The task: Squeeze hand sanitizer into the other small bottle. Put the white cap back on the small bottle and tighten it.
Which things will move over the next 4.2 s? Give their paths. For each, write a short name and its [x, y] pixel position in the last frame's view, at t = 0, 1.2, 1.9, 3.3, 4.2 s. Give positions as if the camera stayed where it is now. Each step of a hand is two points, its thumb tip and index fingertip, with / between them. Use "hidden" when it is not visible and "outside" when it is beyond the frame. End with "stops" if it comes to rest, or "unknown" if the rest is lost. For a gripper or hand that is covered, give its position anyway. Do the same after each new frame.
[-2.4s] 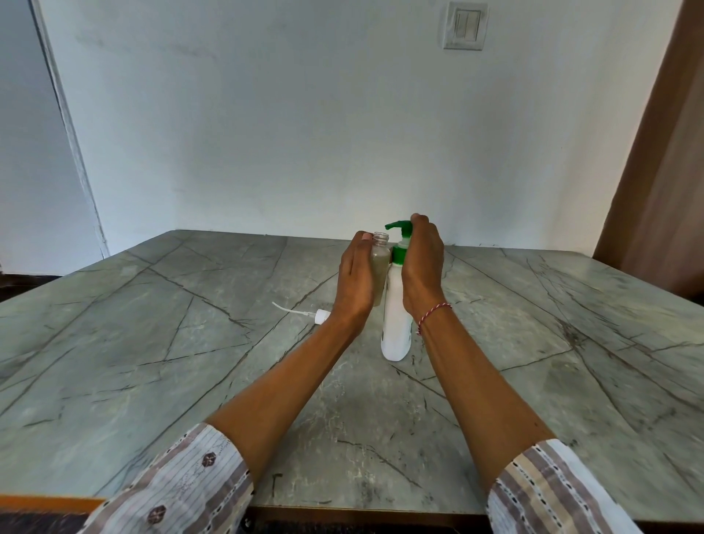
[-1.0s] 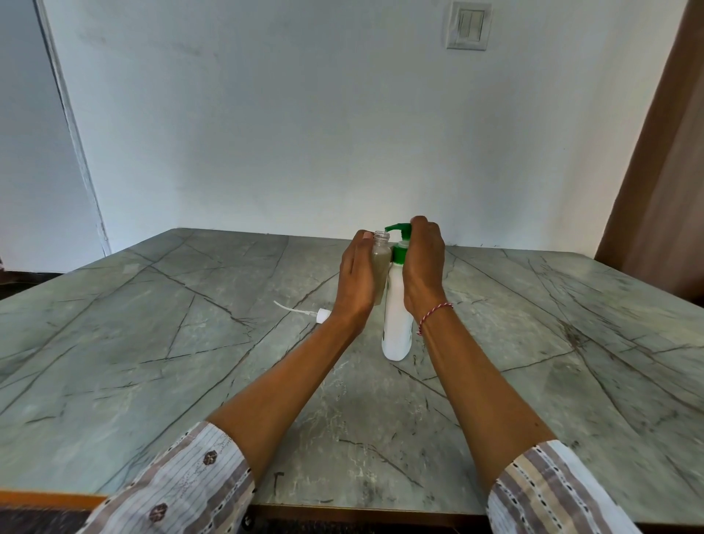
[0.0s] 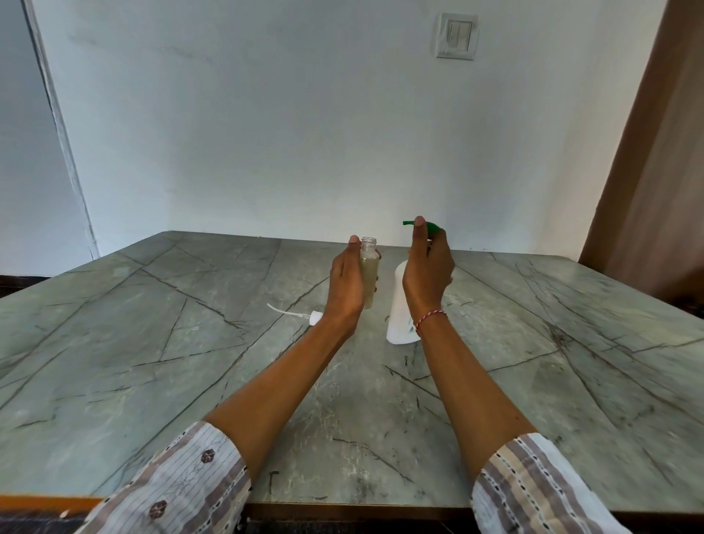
white Dettol bottle with green pump: [401, 295] [417, 291] stops
slim clear small bottle: [370, 274] [307, 292] [278, 305] [299, 320] [304, 322]
white spray cap with tube: [316, 318] [316, 318] [316, 319] [316, 262] [299, 279]
left hand: [350, 237]/[371, 246] [308, 270]/[317, 266] [290, 299]/[289, 283] [312, 313]/[313, 295] [313, 318]/[316, 304]
right hand: [420, 218]/[413, 233] [304, 282]/[313, 254] [314, 318]/[313, 295] [307, 262]/[313, 269] [309, 289]/[298, 262]

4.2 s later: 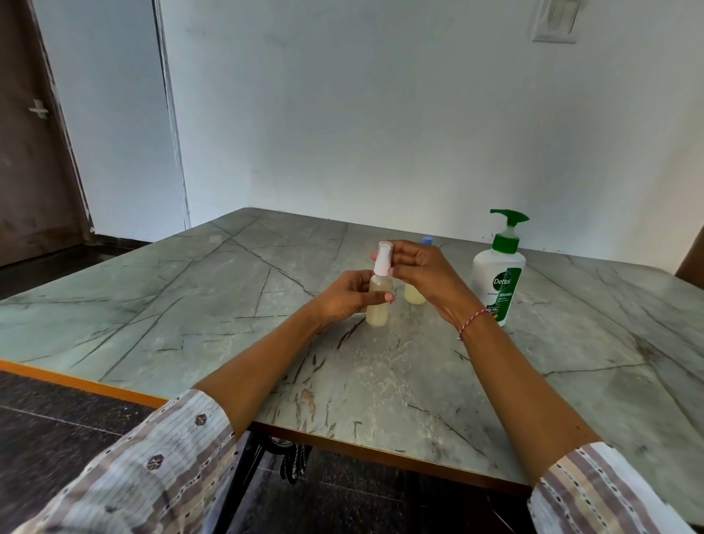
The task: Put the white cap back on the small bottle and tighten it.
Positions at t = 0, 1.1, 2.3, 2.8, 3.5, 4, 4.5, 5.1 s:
slim clear small bottle: [378, 299] [379, 300] [380, 300] [380, 300] [381, 300] [379, 300] [376, 296] [361, 291]
white spray cap with tube: [383, 258] [385, 257] [387, 259] [387, 259] [387, 259] [383, 259] [384, 257] [360, 251]
left hand: [388, 297]/[390, 285] [390, 298]/[393, 285] [392, 298]/[396, 286] [392, 298]/[396, 286] [391, 298]/[397, 286] [389, 298]/[394, 285] [390, 294]/[392, 282] [359, 294]/[358, 276]
right hand: [387, 269]/[379, 243] [383, 264]/[377, 255] [385, 267]/[379, 249] [380, 267]/[373, 259] [373, 270]/[375, 263] [379, 270]/[370, 262] [373, 265]/[372, 262] [361, 289]/[359, 274]

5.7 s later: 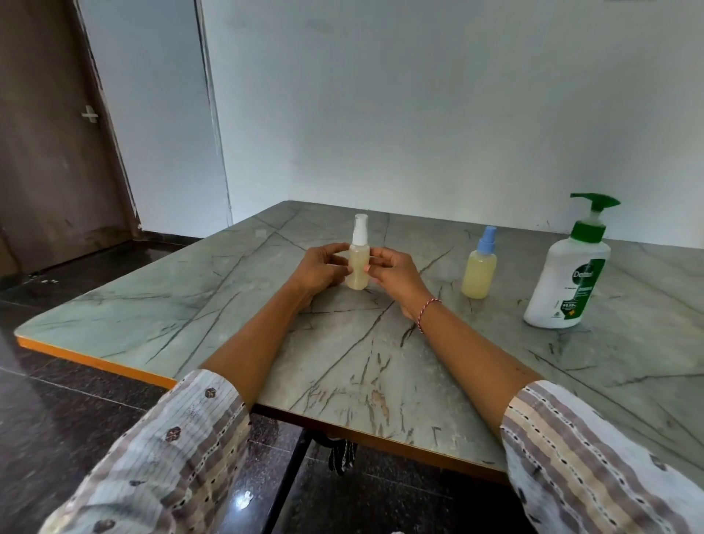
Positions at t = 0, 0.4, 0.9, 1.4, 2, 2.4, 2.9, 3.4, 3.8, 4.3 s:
white Dettol bottle with green pump: [569, 275] [569, 275] [569, 275] [569, 275] [569, 275] [569, 275] [545, 273] [530, 267] stops
small bottle with blue spray cap: [480, 268] [480, 268] [486, 266] [409, 265] stops
left hand: [349, 271]/[349, 248] [379, 233]/[380, 230] [472, 273]/[467, 257] [401, 267]/[396, 255] [403, 267]/[394, 252] [483, 267]/[474, 248] [540, 288]/[528, 267] [538, 268]/[531, 250] [535, 271]/[531, 253] [510, 286]/[495, 259]
right hand: [366, 268]/[364, 252] [446, 277]/[437, 280] [478, 278]/[482, 266] [403, 277]/[407, 262] [409, 280]/[418, 259] [508, 263]/[507, 252] [565, 255]/[583, 243] [540, 198]/[539, 194] [549, 225]/[547, 214] [546, 270]/[554, 252]

